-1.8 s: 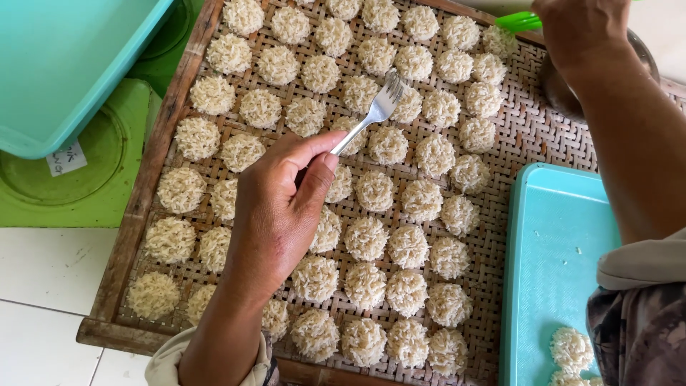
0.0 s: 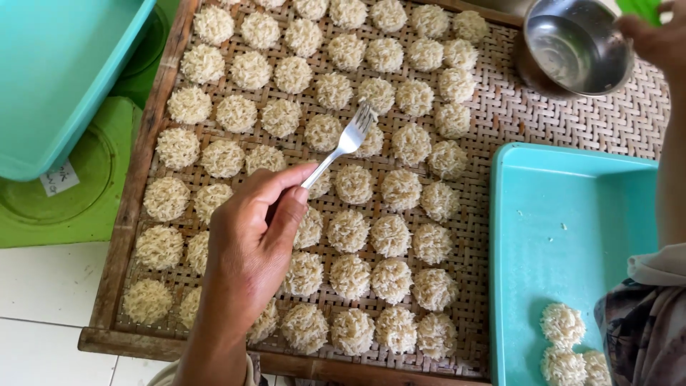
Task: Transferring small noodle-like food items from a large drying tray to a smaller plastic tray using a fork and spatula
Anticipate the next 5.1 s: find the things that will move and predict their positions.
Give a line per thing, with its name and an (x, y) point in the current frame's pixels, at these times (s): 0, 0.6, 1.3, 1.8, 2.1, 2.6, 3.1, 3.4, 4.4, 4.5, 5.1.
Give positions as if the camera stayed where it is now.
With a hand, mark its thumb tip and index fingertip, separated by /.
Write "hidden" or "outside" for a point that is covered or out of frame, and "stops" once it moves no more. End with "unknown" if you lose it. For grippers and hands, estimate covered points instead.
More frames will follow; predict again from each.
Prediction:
stainless steel bowl: (575, 47) (564, 52) (622, 107) hidden hidden hidden (612, 108) stops
round white noodle-like cake: (563, 324) (563, 324) (563, 324) (563, 324) (563, 324) (526, 304) (530, 308) (536, 311) (542, 310) (532, 307) (518, 288)
left hand: (307, 198)/(310, 170) (478, 263)/(479, 246) (507, 289)/(505, 274) (503, 319)/(507, 305) (500, 347)/(498, 330) (492, 350)/(487, 330) (482, 344)/(477, 325) (479, 345)/(474, 324) (476, 336)/(471, 317) (478, 335)/(475, 315) (480, 339)/(482, 308)
right hand: (625, 18)/(662, 8) (611, 88)/(628, 66) (663, 134)/(677, 140) outside (659, 345)/(644, 317) (595, 307)/(576, 287) (615, 339)/(591, 319) (619, 308)/(595, 288) (604, 332)/(573, 304) (627, 337)/(610, 323) (596, 324)/(580, 305)

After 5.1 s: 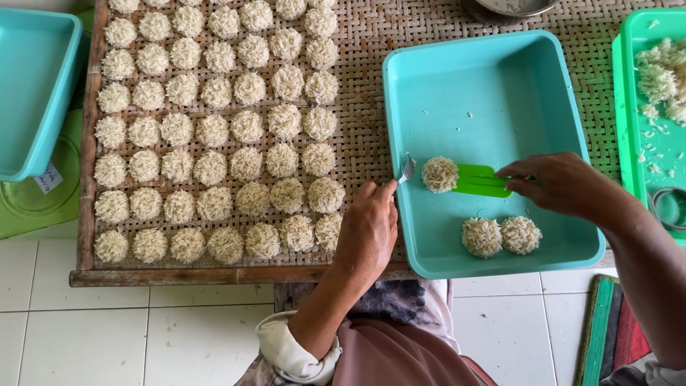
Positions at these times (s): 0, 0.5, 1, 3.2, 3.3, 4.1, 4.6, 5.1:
round white noodle-like cake: (439, 174) (434, 158) outside hidden hidden hidden hidden hidden
left hand: (392, 209)/(390, 184) (364, 189)/(366, 167) (288, 144)/(290, 121) (366, 176)/(373, 148) (382, 175)/(388, 150) (395, 188)/(399, 164) stops
right hand: (512, 186)/(502, 177) (491, 166)/(478, 159) outside (641, 155)/(627, 136) (642, 184)/(631, 169) (604, 205)/(608, 202) (626, 192)/(622, 194) (585, 175)/(571, 164)

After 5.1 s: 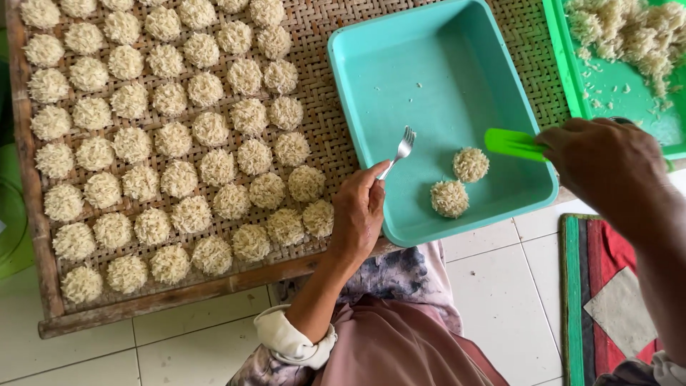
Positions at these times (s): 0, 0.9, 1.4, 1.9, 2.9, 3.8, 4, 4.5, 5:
round white noodle-like cake: (471, 164) (471, 171) (472, 169) (472, 168) (439, 135) (432, 114) (390, 25) outside outside
left hand: (383, 187)/(384, 163) (387, 189)/(390, 165) (387, 188)/(391, 164) (385, 186)/(389, 164) (393, 191)/(395, 171) (374, 165)/(373, 140) (320, 152)/(319, 125) (245, 144)/(247, 120) (238, 139)/(244, 122)
right hand: (558, 148)/(544, 139) (547, 165)/(514, 148) (526, 157)/(500, 146) (569, 159)/(555, 151) (506, 153)/(499, 150) (482, 133)/(472, 126) (447, 53)/(439, 46) outside outside

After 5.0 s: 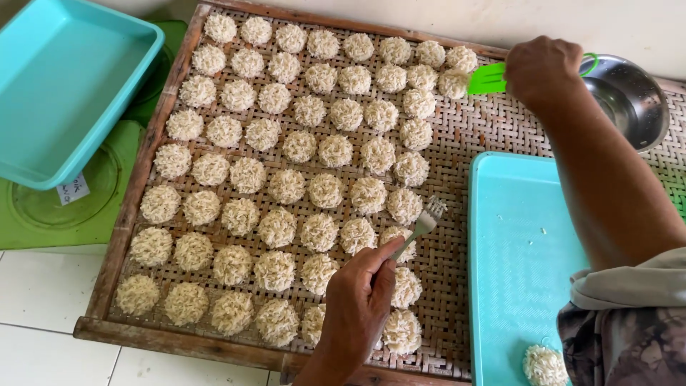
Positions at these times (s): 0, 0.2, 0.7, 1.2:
left hand: (396, 264)/(401, 242) (395, 265)/(398, 242) (402, 271)/(406, 246) (474, 335)/(487, 301)
right hand: (523, 74)/(532, 80) (525, 76)/(531, 79) (520, 51)/(503, 48) unknown

